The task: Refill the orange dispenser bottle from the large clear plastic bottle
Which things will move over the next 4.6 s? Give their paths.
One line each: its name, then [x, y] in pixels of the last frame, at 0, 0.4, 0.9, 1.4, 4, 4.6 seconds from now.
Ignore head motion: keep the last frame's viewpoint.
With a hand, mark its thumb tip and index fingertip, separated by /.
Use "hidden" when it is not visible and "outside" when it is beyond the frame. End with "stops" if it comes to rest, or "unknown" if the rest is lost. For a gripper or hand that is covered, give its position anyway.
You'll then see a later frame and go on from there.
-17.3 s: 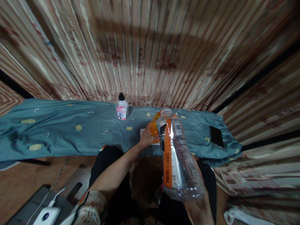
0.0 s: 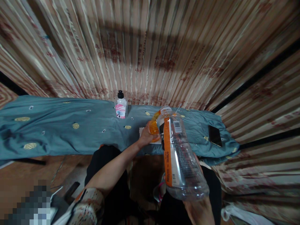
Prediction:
right hand: [179, 182]/[187, 163] [179, 183]/[186, 165] [191, 184]/[189, 174] [188, 182]/[189, 162] [187, 184]/[191, 164] [186, 182]/[189, 156]

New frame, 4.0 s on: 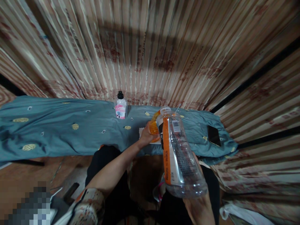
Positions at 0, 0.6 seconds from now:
right hand: [187, 183]/[191, 164] [186, 182]/[188, 156]

